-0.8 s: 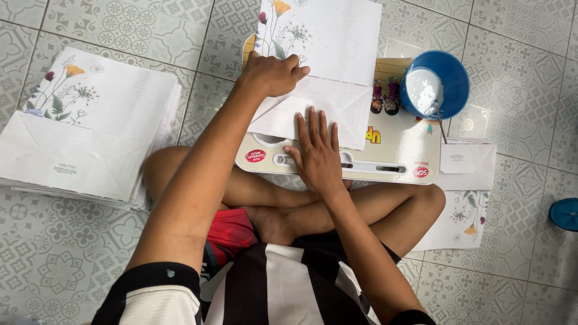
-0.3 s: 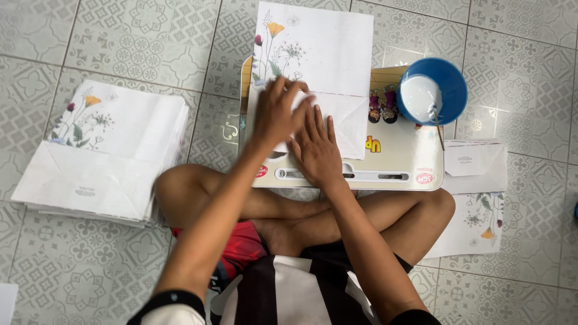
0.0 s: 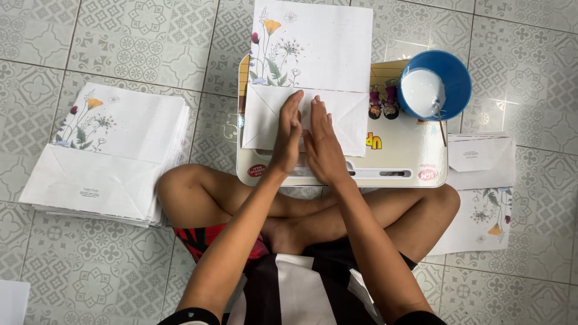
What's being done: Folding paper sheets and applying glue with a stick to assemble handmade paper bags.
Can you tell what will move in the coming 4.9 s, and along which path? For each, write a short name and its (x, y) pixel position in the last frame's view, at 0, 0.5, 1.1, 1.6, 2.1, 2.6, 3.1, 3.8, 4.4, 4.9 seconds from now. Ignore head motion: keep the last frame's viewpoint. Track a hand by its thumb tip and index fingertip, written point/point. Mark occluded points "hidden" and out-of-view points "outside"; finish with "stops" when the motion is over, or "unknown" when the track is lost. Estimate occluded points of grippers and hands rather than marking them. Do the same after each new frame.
white paper bag with floral print: (308, 78) (308, 79) (314, 78) (313, 99) (305, 118) (276, 128) (155, 137) (81, 179) stops
left hand: (294, 120)/(298, 92) (314, 158)/(311, 115) (274, 171)/(272, 147) (259, 179)/(244, 159) (254, 205)/(261, 205) (268, 203)/(281, 211) (133, 210)/(148, 205) (41, 239)/(30, 250) (86, 200)/(63, 184) (78, 192)/(52, 178)
right hand: (305, 131)/(313, 101) (312, 149)/(310, 118) (343, 172)/(338, 151) (348, 182)/(354, 164) (338, 120)/(341, 102) (296, 62)/(292, 44) (182, 60)/(181, 47) (116, 169)/(93, 143) (120, 244)/(108, 205) (126, 259)/(107, 225)

